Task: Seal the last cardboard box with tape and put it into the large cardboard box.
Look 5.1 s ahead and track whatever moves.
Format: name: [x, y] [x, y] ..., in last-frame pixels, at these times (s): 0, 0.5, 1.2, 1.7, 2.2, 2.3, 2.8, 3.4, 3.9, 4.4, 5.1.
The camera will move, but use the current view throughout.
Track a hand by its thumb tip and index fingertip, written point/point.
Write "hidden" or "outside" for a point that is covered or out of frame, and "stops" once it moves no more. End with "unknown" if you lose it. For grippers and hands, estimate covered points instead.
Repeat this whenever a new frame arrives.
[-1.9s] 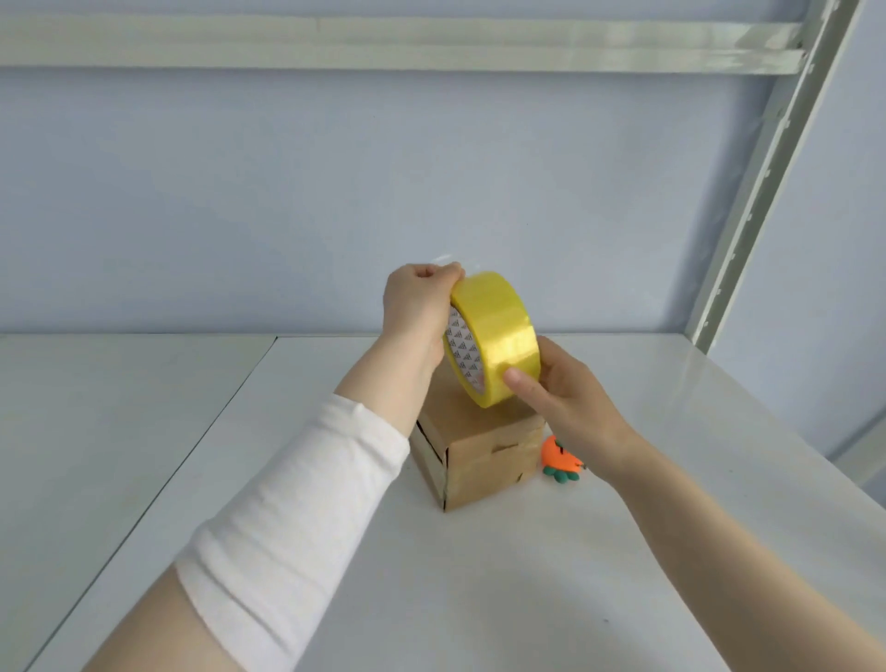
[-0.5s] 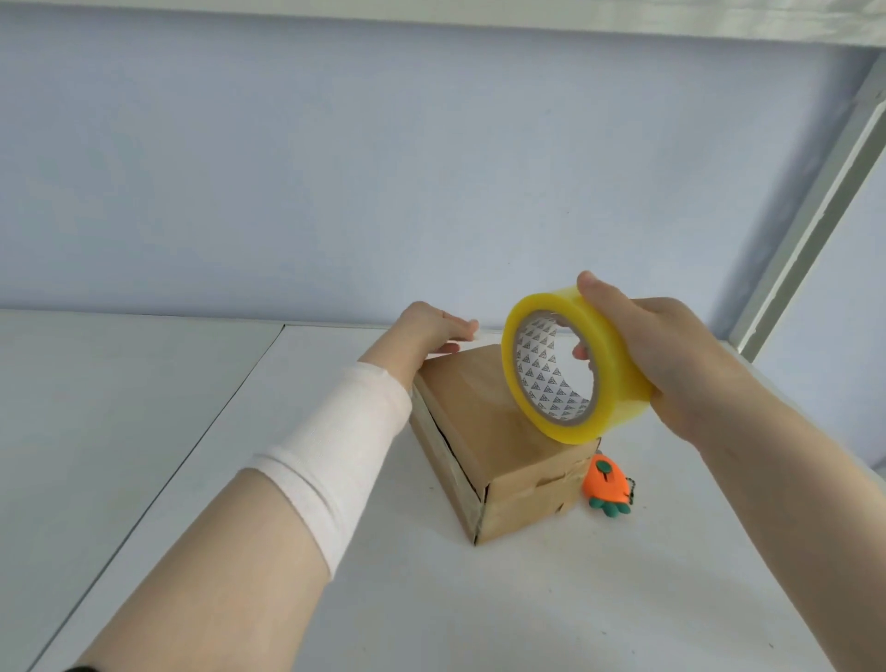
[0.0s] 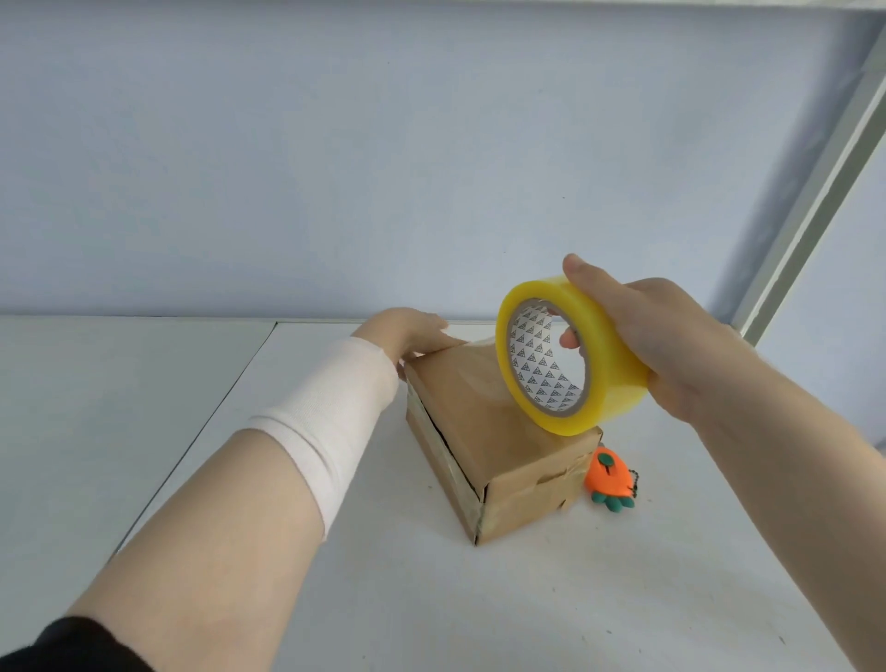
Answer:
yellow tape roll: [570, 356] [573, 354] [618, 383] [649, 555] [639, 561] [630, 560] [629, 574] [630, 575] [627, 571] [627, 568] [619, 551]
left hand: [473, 355]/[447, 346] [491, 326]/[472, 338] [494, 337]/[470, 357] [509, 313]/[498, 345] [547, 367]/[539, 332] [551, 350]/[545, 317] [522, 332]/[503, 310] [567, 350]/[550, 301] [589, 394]/[576, 361] [552, 358]/[536, 325] [501, 477]/[511, 378]
right hand: [562, 250]/[558, 323] [567, 250]/[550, 329] [648, 365]/[601, 403] [667, 522]/[623, 537] [663, 532]/[602, 535] [644, 527]/[594, 539] [643, 534]/[585, 535] [638, 537]/[580, 537] [640, 535]/[580, 531] [636, 530]/[580, 528] [625, 500]/[574, 517]

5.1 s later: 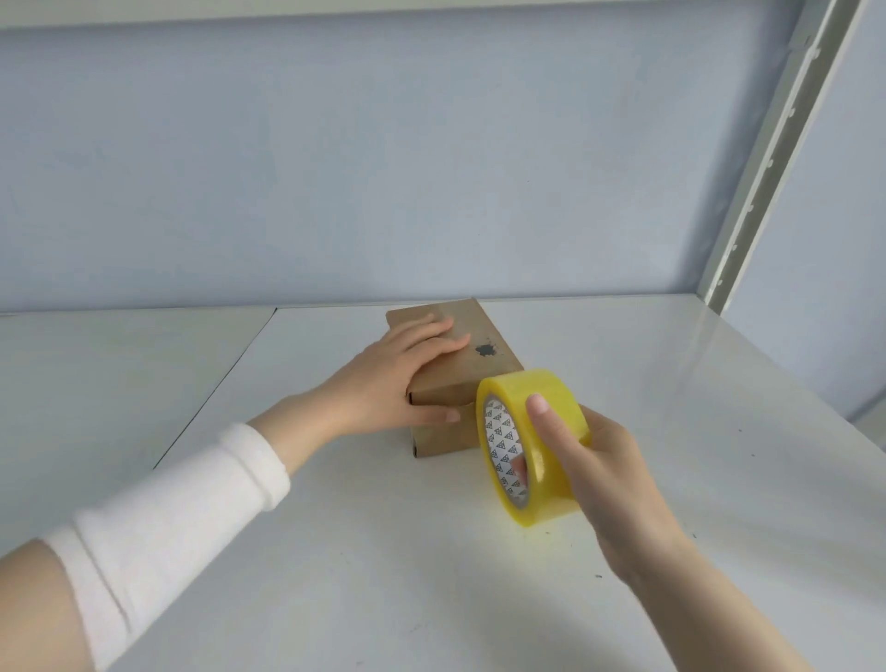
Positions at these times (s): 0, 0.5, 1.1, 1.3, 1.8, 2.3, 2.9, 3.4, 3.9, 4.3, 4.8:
yellow tape roll: [532, 446] [495, 244] [472, 216] [449, 207] [454, 217] [475, 334] [448, 264] [441, 277] [479, 368] [485, 427] [473, 252]
small cardboard box with white label: [453, 374] [441, 330] [435, 327] [429, 327] [424, 329] [421, 325] [427, 360] [437, 376] [426, 370] [428, 366] [437, 339]
left hand: [460, 416]/[469, 335] [447, 284]/[426, 250] [431, 340]/[433, 231] [456, 323]/[430, 245] [451, 299]/[420, 265] [438, 303]/[424, 242] [392, 269]/[401, 277] [401, 291]/[402, 314] [400, 294]/[396, 316] [418, 304]/[414, 289] [427, 398]/[399, 271]
right hand: [528, 400]/[505, 430] [470, 135]/[470, 193] [471, 158]/[445, 185] [430, 186]/[421, 219] [457, 201]/[445, 232] [474, 311]/[475, 332] [439, 181]/[445, 237] [434, 253]/[427, 277] [474, 318]/[473, 360] [487, 395]/[475, 412] [471, 150]/[439, 206]

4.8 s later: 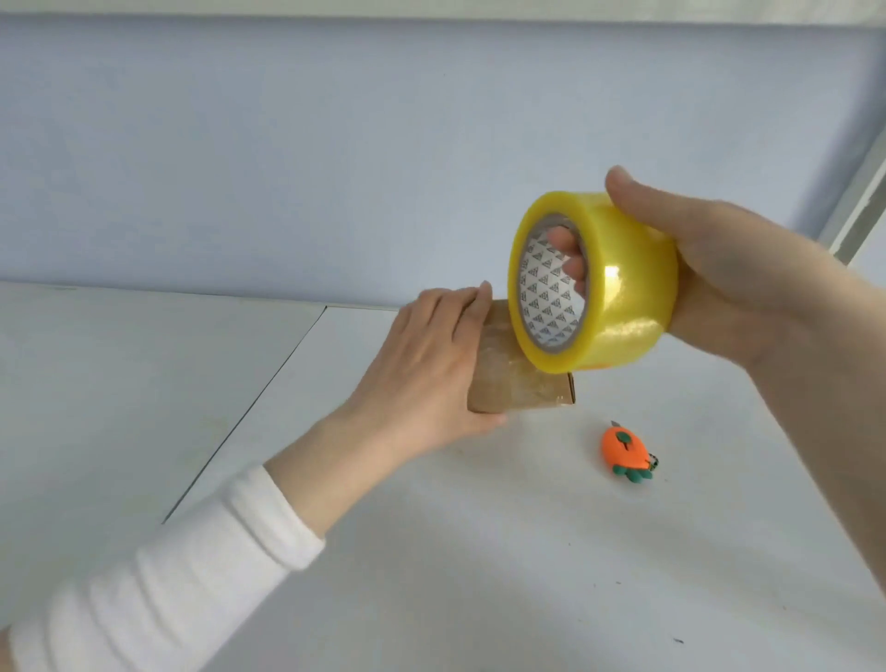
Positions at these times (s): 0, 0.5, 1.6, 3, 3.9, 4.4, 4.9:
yellow tape roll: [591, 283] [502, 221] [544, 267] [568, 497] [580, 514] [584, 512] [566, 499]
small cardboard box with white label: [515, 363] [468, 356] [495, 380] [489, 385] [487, 379] [496, 371] [496, 371]
orange carrot-shaped cutter: [627, 452] [627, 452] [627, 452] [627, 452] [627, 452] [618, 438] [611, 428]
left hand: [499, 424]/[482, 289] [489, 328]/[463, 269] [477, 282]/[476, 289] [464, 307]/[456, 328] [560, 375]/[544, 321] [542, 395]/[539, 428] [534, 402]/[539, 422]
right hand: [611, 176]/[555, 229] [499, 183]/[476, 221] [552, 171]/[521, 242] [566, 426]/[551, 483] [581, 460]/[548, 487] [619, 430]/[589, 467] [611, 426]/[620, 416]

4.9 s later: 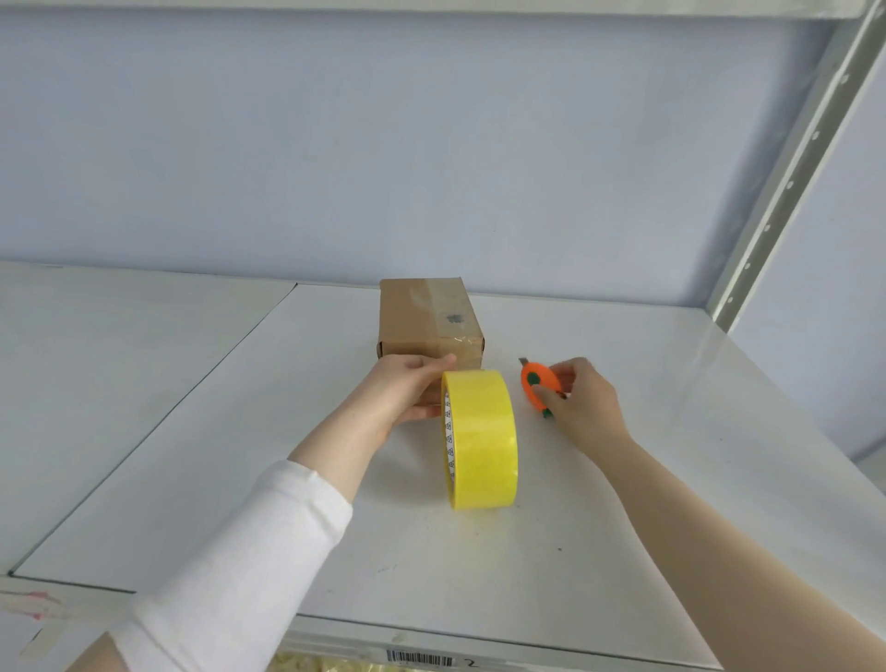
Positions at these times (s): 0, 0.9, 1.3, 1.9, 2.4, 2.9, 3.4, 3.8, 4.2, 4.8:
yellow tape roll: [480, 438] [489, 439] [488, 436] [483, 435] [478, 435] [479, 450] [417, 434] [291, 386] [263, 380] [264, 367]
orange carrot-shaped cutter: [541, 387] [479, 346] [527, 339] [488, 349] [486, 313] [461, 320] [445, 303] [317, 298] [304, 297] [317, 313]
left hand: [456, 354]/[460, 372] [452, 360]/[450, 372] [446, 360]/[448, 373] [450, 360]/[452, 374] [452, 361]/[454, 374] [461, 369]/[462, 382] [412, 350]/[413, 358] [267, 306]/[263, 313] [243, 302]/[229, 303] [281, 286]/[274, 270]
right hand: [537, 382]/[546, 374] [472, 357]/[455, 340] [516, 350]/[499, 334] [481, 361]/[468, 347] [480, 320]/[476, 303] [458, 322]/[459, 300] [429, 303]/[421, 290] [253, 284]/[260, 286] [241, 289]/[239, 278] [322, 255]/[319, 237]

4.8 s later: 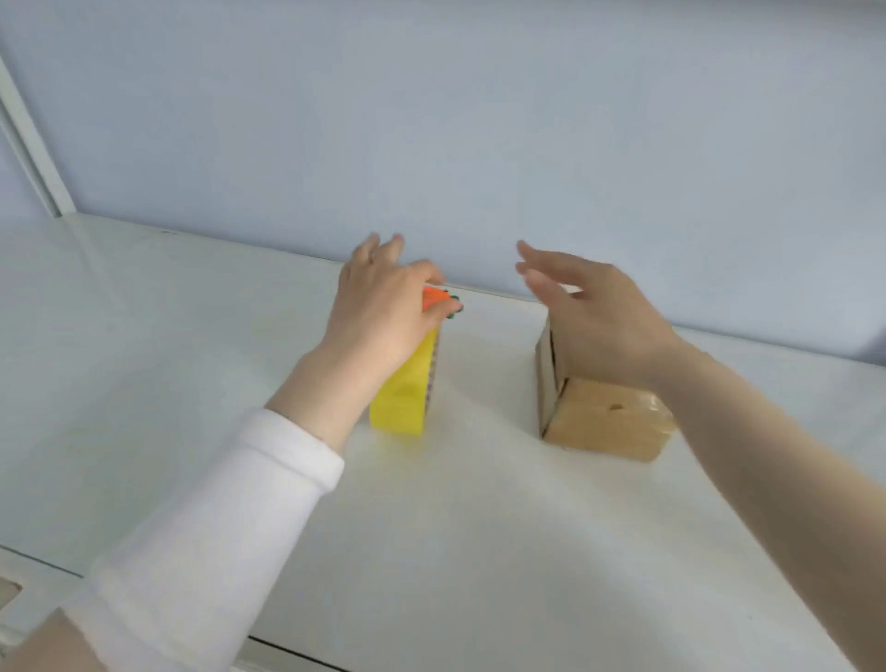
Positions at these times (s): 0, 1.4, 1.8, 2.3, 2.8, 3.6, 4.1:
yellow tape roll: [406, 381] [426, 319] stops
small cardboard box with white label: [602, 395] [651, 414] [646, 412] [672, 409] [686, 447] [720, 489] outside
left hand: [455, 299]/[440, 277] [656, 355]/[659, 325] [653, 359]/[651, 323] [599, 330]/[632, 343] [663, 365]/[599, 361] [738, 483]/[713, 361] outside
right hand: [524, 273]/[510, 248] [682, 368]/[664, 327] [668, 374]/[661, 327] [783, 381]/[688, 370] [758, 364]/[749, 375] [714, 509]/[718, 362] outside

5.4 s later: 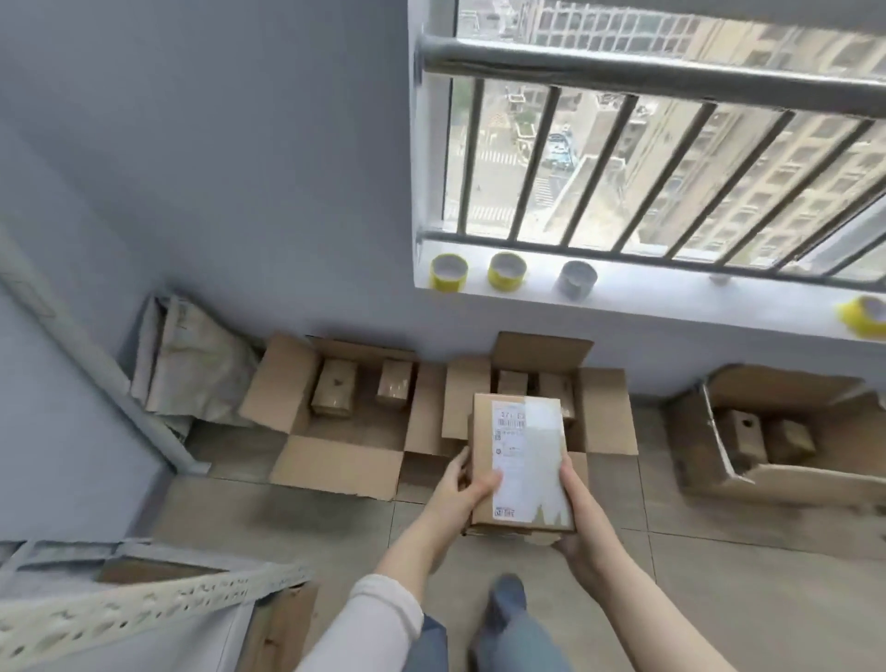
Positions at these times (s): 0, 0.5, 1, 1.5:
small cardboard box with white label: [521, 463] [576, 393] [524, 381] [518, 380]
left hand: [504, 472]/[477, 449] [567, 404]/[548, 399] [517, 392]/[507, 382] [512, 384]/[493, 379]
right hand: [557, 460]/[530, 452] [595, 411]/[584, 413] [536, 392]/[533, 392] [532, 387]/[542, 392]

